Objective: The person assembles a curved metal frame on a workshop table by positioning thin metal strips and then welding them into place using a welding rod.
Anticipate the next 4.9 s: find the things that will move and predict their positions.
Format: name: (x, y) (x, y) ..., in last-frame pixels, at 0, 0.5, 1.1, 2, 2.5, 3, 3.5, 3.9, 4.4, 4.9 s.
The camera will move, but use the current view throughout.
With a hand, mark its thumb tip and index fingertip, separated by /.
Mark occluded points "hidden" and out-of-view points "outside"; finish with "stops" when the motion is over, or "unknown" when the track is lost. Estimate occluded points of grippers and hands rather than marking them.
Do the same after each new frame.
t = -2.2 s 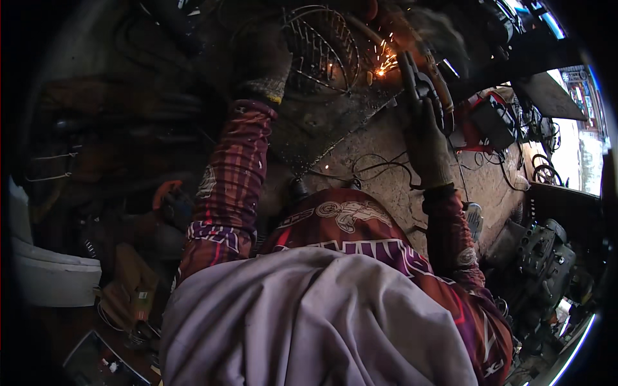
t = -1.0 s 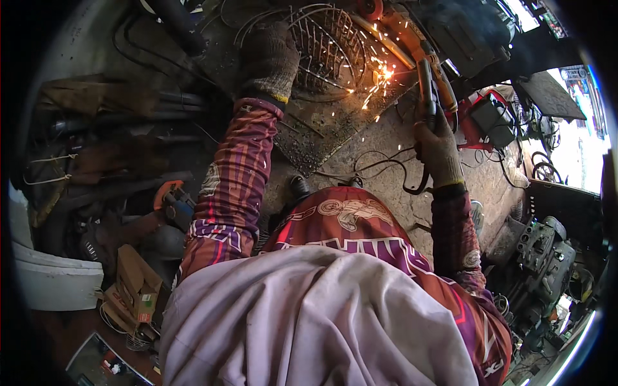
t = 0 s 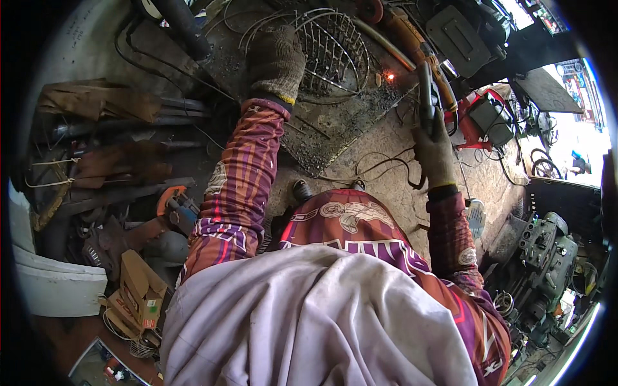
welding electrode holder with rod: (427, 94) (425, 93) (433, 89) (426, 96) (423, 94) (429, 99) (439, 97) (446, 96) (422, 99) (414, 98)
right hand: (419, 127)/(437, 105) (419, 130)/(429, 108) (426, 131)/(446, 105) (417, 132)/(433, 110) (417, 136)/(435, 108) (421, 130)/(429, 111) (423, 128)/(425, 117) (426, 132)/(433, 130) (414, 135)/(427, 125) (411, 139)/(425, 124)

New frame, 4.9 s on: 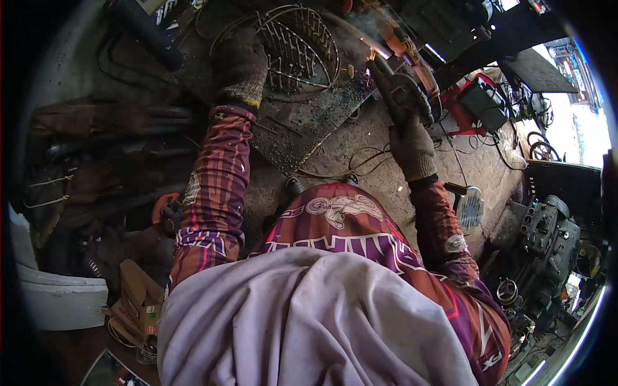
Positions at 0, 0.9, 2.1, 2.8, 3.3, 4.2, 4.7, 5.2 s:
welding electrode holder with rod: (392, 87) (445, 72) outside outside outside outside outside hidden
left hand: (259, 37)/(254, 36) (261, 35)/(257, 34) (257, 41)/(252, 38) (259, 46)/(256, 37) (261, 50)/(249, 45) (260, 44)/(258, 31) stops
right hand: (392, 129)/(406, 112) (429, 106)/(432, 91) outside outside outside outside outside outside

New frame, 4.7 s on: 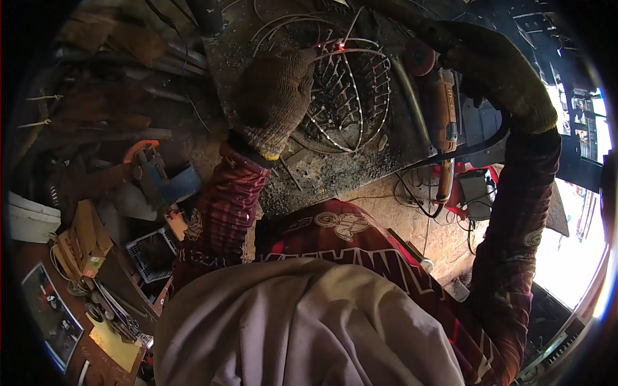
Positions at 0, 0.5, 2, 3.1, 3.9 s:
welding electrode holder with rod: (413, 19) hidden (414, 25) hidden (422, 48)
right hand: (448, 54)/(436, 38) (462, 54)/(448, 40) (452, 58)/(436, 32) (451, 64)/(440, 43) (456, 77)/(448, 49)

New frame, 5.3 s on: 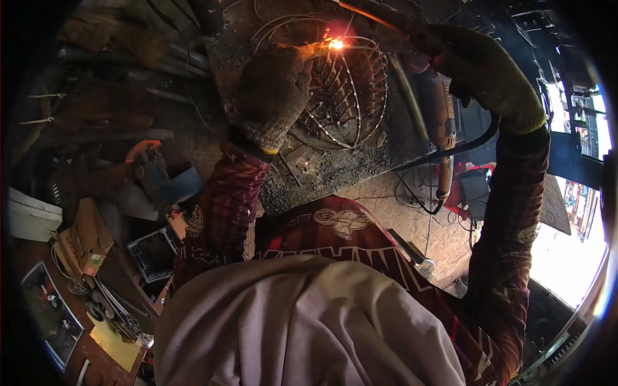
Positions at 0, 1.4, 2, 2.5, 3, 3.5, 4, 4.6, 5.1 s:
welding electrode holder with rod: (401, 25) (528, 87) (573, 252) (566, 235) (552, 169) (530, 146) (533, 153) stops
curved metal wire frame: (338, 92) (329, 82) (329, 82) (329, 82) (329, 82) (329, 82) (329, 82) (326, 86) (324, 85)
left hand: (313, 63)/(304, 55) (305, 189)/(299, 185) (320, 184)/(317, 173) (316, 175)/(308, 168) (302, 172)/(295, 162) (298, 170)/(290, 162) (318, 172)/(313, 166) (267, 96)/(257, 82) (261, 101)/(257, 94)
right hand: (438, 57)/(427, 32) (514, 105)/(505, 85) (540, 237)/(547, 232) (535, 219)/(540, 216) (544, 164)/(530, 147) (517, 145)/(508, 137) (516, 165)/(518, 163) (391, 65)/(389, 54) (380, 62)/(379, 55)

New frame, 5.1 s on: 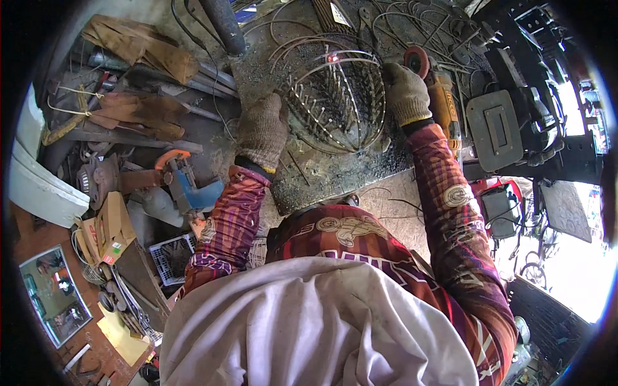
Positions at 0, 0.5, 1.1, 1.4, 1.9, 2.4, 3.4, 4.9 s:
welding electrode holder with rod: (548, 152) (548, 152) (548, 152) (548, 152) (548, 152) (548, 152) (548, 152) (598, 175)
left hand: (278, 113)/(275, 106) (286, 106)/(278, 105) (288, 107)/(281, 104) (287, 95)/(280, 87) (313, 77)/(307, 67) (310, 78)/(306, 67) (282, 75)/(276, 68) (314, 79)/(310, 70)
right hand: (385, 75)/(384, 69) (384, 72)/(386, 65) (386, 72)/(388, 66) (387, 75)/(387, 67) (384, 73)/(384, 66) (404, 76)/(408, 64) (522, 191)/(516, 186) (578, 188)/(579, 177)

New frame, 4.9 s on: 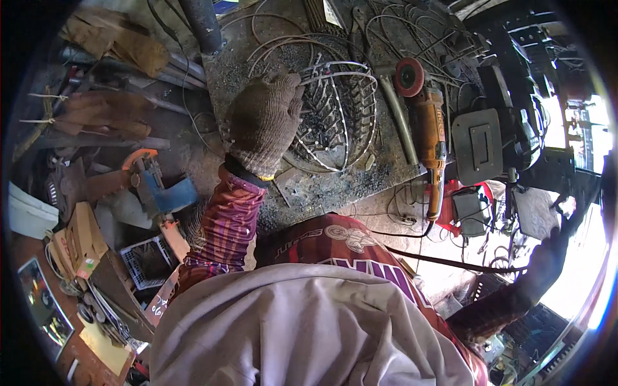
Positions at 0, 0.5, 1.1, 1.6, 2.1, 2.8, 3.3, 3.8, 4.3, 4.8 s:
welding electrode holder with rod: (577, 210) (445, 59) (402, 68) (401, 76) (399, 83) (395, 68) (394, 77) (403, 67) (393, 80) (396, 83)
left hand: (300, 90)/(296, 79) (304, 91)/(299, 80) (302, 89)/(297, 80) (302, 89)/(301, 77) (301, 85)/(297, 76) (304, 89)/(295, 80) (302, 86)/(293, 74) (302, 91)/(290, 77) (310, 87)/(288, 93) (301, 88)/(292, 81)
right hand: (555, 218)/(558, 207) (451, 119)/(461, 76) (416, 129)/(428, 87) (417, 130)/(425, 100) (417, 131)/(426, 109) (414, 131)/(413, 90) (413, 130)/(420, 102) (417, 122)/(431, 85) (412, 133)/(416, 98) (410, 131)/(419, 102)

